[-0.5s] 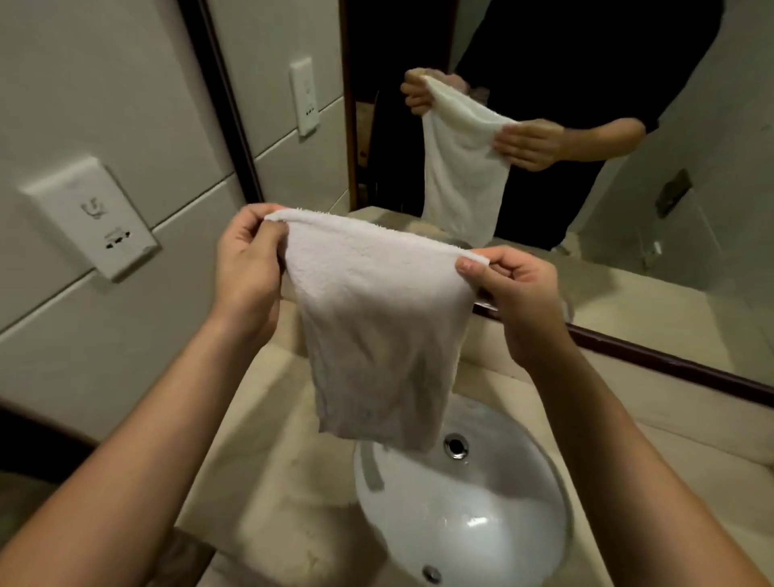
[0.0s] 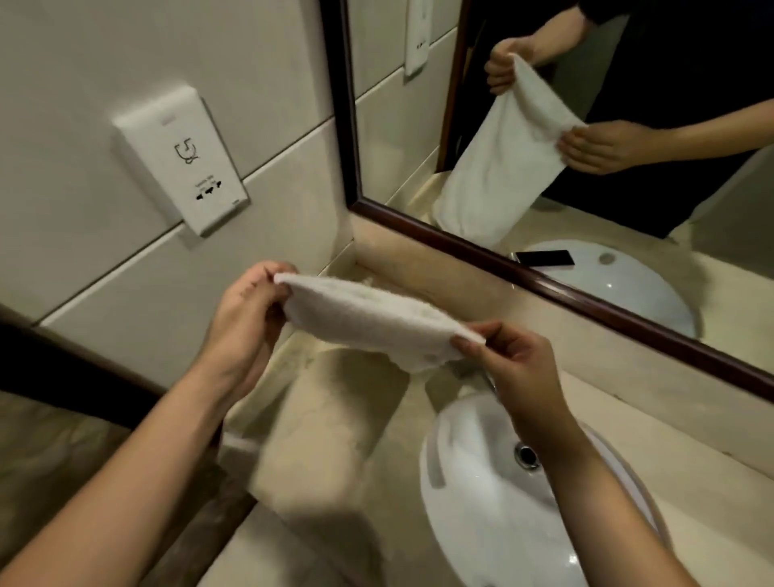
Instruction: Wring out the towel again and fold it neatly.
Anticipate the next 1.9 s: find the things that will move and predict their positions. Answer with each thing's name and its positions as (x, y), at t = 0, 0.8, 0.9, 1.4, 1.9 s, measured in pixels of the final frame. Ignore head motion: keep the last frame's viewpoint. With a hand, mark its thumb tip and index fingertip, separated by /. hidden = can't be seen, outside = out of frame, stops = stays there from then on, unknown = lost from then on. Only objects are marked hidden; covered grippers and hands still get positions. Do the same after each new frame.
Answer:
white towel: (375, 322) (369, 415) (372, 411) (370, 382) (382, 301)
left hand: (286, 291)/(296, 280) (323, 385)/(313, 365) (353, 413)/(348, 387) (368, 403)/(357, 366) (371, 310)/(374, 287)
right hand: (458, 342)/(459, 339) (426, 391)/(427, 384) (406, 415)/(411, 401) (381, 414)/(393, 383) (380, 321)/(398, 301)

